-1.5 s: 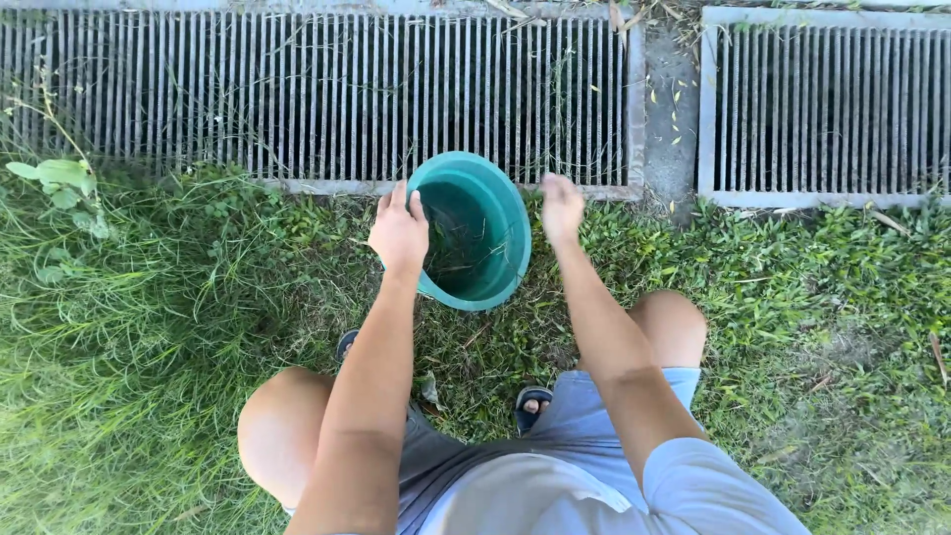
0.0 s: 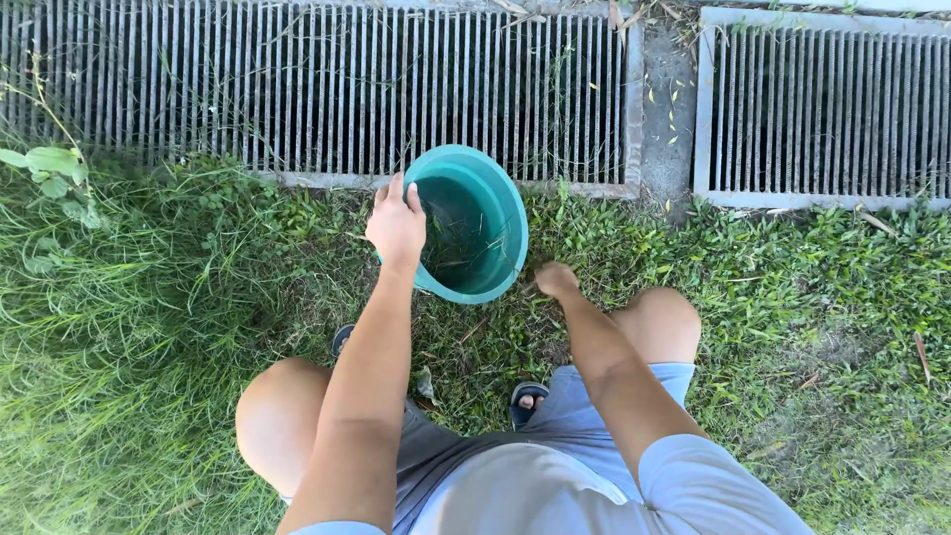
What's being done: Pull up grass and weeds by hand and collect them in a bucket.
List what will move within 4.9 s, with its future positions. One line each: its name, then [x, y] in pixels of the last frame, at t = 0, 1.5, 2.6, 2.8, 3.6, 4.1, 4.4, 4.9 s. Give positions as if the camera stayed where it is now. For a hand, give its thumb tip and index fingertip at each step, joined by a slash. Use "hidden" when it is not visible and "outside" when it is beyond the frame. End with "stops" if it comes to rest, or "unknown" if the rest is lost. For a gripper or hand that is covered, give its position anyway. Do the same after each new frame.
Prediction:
teal plastic bucket: [462, 224] [468, 227] [436, 217] [397, 218] [185, 305] [174, 389] [190, 397] [222, 392]
small tuft of grass: hidden hidden hidden hidden hidden hidden [369, 336] [393, 344]
left hand: [411, 186]/[398, 173] [417, 186]/[404, 177] [369, 198]/[367, 164] [323, 198]/[325, 170] [89, 351]/[49, 333] [97, 449]/[51, 438] [116, 456]/[71, 450] [162, 430]/[127, 417]
right hand: [543, 281]/[545, 281] [551, 291]/[547, 288] [553, 253]/[579, 260] [531, 301]/[550, 297] [438, 270]/[441, 265] [404, 408]/[397, 405] [383, 370]/[378, 346] [389, 349]/[401, 342]

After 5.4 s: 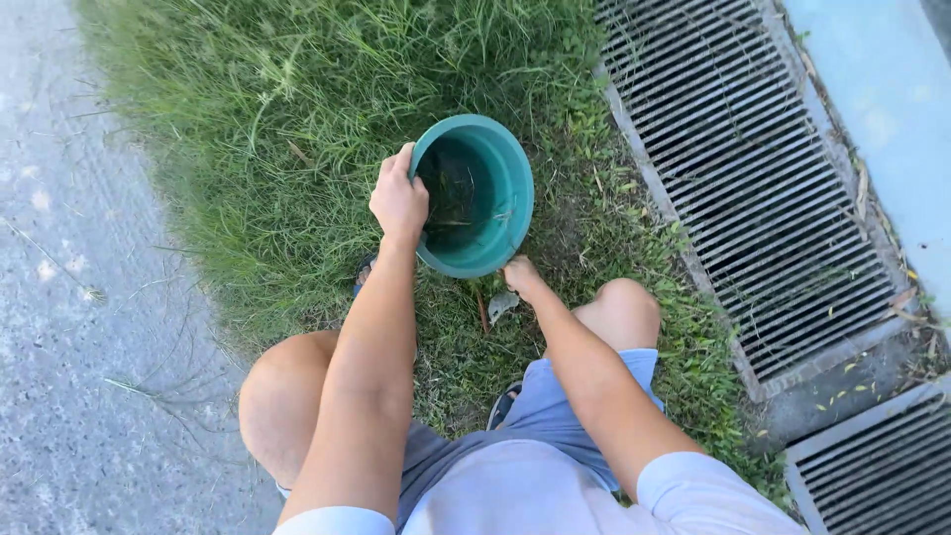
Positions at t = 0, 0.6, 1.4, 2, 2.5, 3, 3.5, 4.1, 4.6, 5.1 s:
teal plastic bucket: [468, 196] [384, 192] [400, 234] [396, 228] [404, 232] [405, 234] [406, 240] [404, 238] [412, 236] [419, 240]
small tuft of grass: [507, 262] [546, 178] [487, 257] [498, 251] [489, 208] [497, 158] [509, 233] [484, 188] [508, 126] [497, 211]
left hand: [415, 179]/[412, 145] [315, 184]/[303, 152] [343, 218]/[337, 192] [360, 196]/[350, 185] [359, 197]/[351, 189] [360, 196]/[353, 188] [361, 202]/[352, 194] [358, 201]/[350, 193] [364, 200]/[355, 193] [372, 203]/[363, 195]
right hand: [498, 260]/[498, 270] [563, 176]/[552, 194] [479, 285]/[477, 263] [494, 267]/[504, 271] [492, 207]/[494, 224] [503, 168]/[498, 175] [509, 225]/[515, 235] [492, 174]/[492, 191] [511, 118]/[502, 122] [492, 214]/[496, 220]

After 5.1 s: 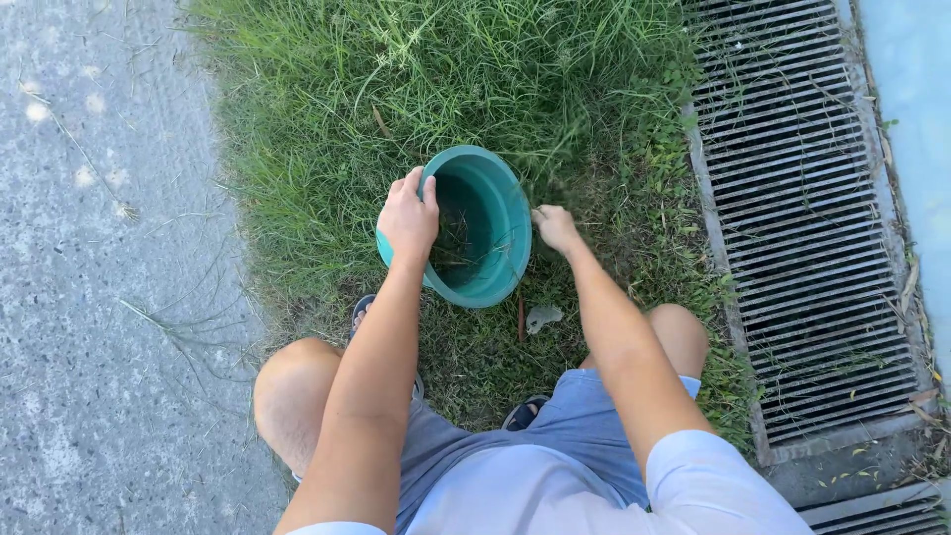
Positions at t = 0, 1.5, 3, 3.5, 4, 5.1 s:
small tuft of grass: [535, 208] [455, 248] hidden hidden hidden hidden
handful of long grass: hidden hidden hidden hidden [566, 220] [546, 213]
right hand: [531, 211]/[531, 217] [449, 267]/[460, 263] [516, 197]/[510, 196] [536, 206]/[529, 175] [563, 225]/[565, 224] [541, 224]/[539, 237]

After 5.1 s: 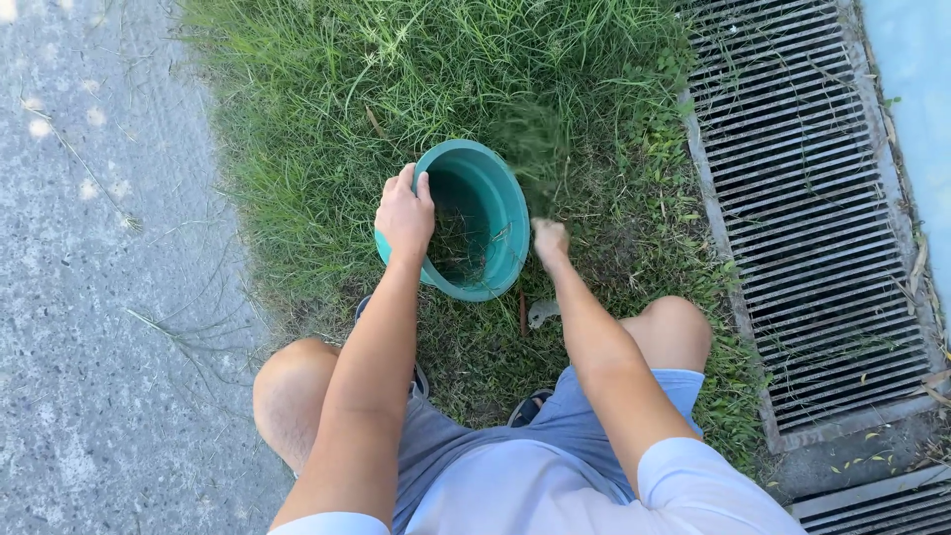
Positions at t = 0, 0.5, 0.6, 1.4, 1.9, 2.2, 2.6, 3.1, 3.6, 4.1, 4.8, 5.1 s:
teal plastic bucket: [465, 220] [463, 215] [462, 215] [457, 216] [448, 213] [424, 198] [444, 201] [454, 205] [434, 200] [439, 195] [403, 194] [408, 189]
pale gray scrap: [542, 312] [542, 312] [542, 312] [542, 312] [542, 312] [542, 312] [535, 294] [518, 210] [428, 211] stops
reddish-brown stick: [523, 314] [523, 314] [523, 314] [523, 314] [523, 314] [523, 314] [523, 314] [523, 314] [509, 309] [496, 293] [431, 212] [431, 212]
handful of long grass: [535, 208] [611, 225] [635, 207] [456, 233] [456, 233] [456, 233] [456, 233] hidden hidden hidden hidden hidden
left hand: [422, 172]/[412, 163] [420, 170]/[409, 160] [420, 169]/[410, 160] [414, 169]/[405, 160] [404, 171]/[392, 162] [365, 169]/[351, 164] [389, 164]/[377, 156] [408, 162]/[398, 153] [371, 166]/[359, 161] [379, 162]/[368, 158] [334, 167]/[322, 164] [337, 166]/[326, 161]
right hand: [535, 220]/[533, 234] [621, 214]/[614, 233] [647, 197]/[638, 218] [495, 279]/[504, 245] [489, 217]/[485, 209] [539, 260]/[542, 255] [543, 289]/[542, 285] [492, 213]/[491, 207] [511, 301]/[522, 306] [543, 258]/[537, 250] [505, 305]/[500, 304] [488, 261]/[490, 232]

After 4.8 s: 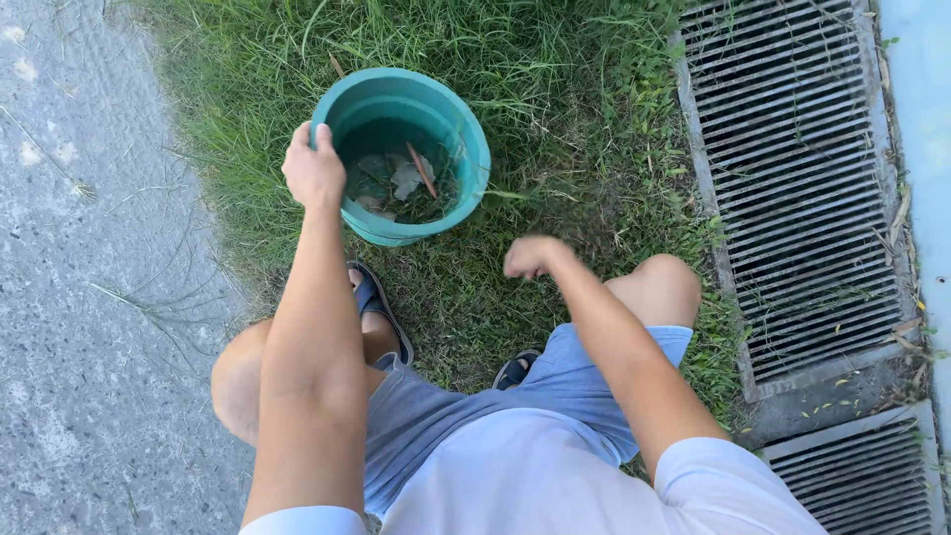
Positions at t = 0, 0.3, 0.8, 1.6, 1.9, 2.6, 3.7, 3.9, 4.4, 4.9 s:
teal plastic bucket: [400, 155] [405, 149] [412, 148] [456, 162] [452, 160] [447, 155] [404, 139] [399, 157] [443, 150] [458, 149]
grass clump with soil: hidden hidden hidden [526, 221] [522, 232] [578, 231] [393, 161] hidden hidden hidden
left hand: [325, 125]/[312, 122] [327, 123]/[317, 118] [338, 124]/[328, 116] [403, 118]/[389, 105] [410, 124]/[397, 110] [388, 110]/[375, 99] [337, 104]/[322, 94] [331, 118]/[317, 109] [402, 103]/[391, 88] [444, 92]/[434, 78]
right hand: [508, 271]/[503, 271] [491, 226]/[493, 196] [478, 231]/[468, 212] [503, 206]/[503, 207] [516, 235]/[515, 249] [616, 208]/[599, 235] [519, 215]/[519, 222] [497, 209]/[505, 183] [538, 162]/[544, 154] [529, 154]/[534, 160]

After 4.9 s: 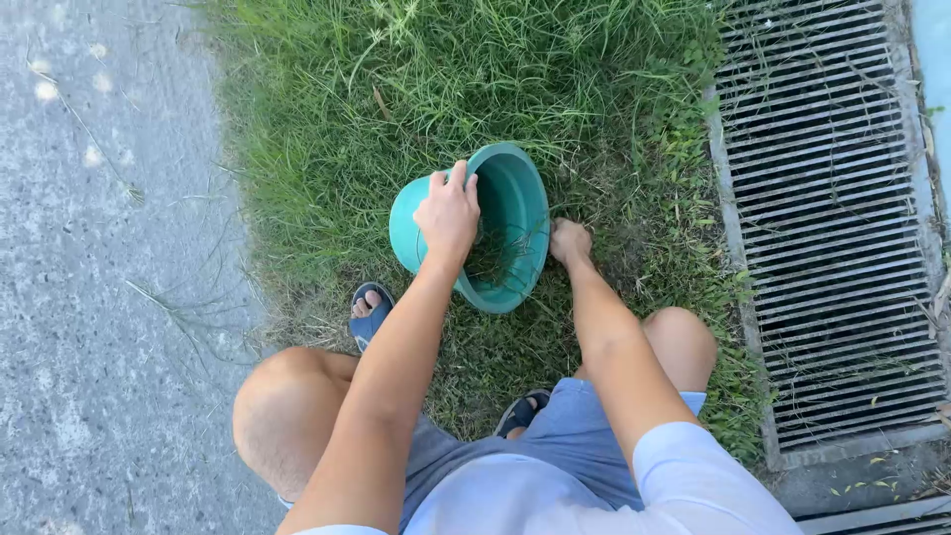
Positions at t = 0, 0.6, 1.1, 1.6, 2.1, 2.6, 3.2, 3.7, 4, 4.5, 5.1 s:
teal plastic bucket: [483, 227] [482, 223] [478, 227] [499, 233] [534, 243] [669, 251] [687, 291] [676, 298] [686, 303] [685, 305] [693, 314]
long trailing weed clump: [560, 223] [558, 224] [594, 233] [690, 205] [801, 213] [893, 296] [638, 273] [680, 295] [675, 293] [630, 284] [676, 321]
left hand: [472, 174]/[463, 159] [436, 173]/[424, 162] [443, 175]/[431, 164] [484, 185]/[473, 171] [531, 189]/[520, 170] [652, 186]/[640, 164] [651, 241]/[639, 222] [646, 246]/[639, 224] [658, 252]/[651, 230] [647, 258]/[641, 235] [658, 270]/[655, 250]
right hand: [549, 219]/[553, 224] [545, 231]/[547, 232] [593, 232]/[589, 244] [729, 215]/[718, 239] [854, 242]/[828, 271] outside [616, 300]/[624, 299] [738, 235]/[745, 232] [756, 219]/[770, 205] [608, 305]/[611, 307] [717, 413]/[753, 374]

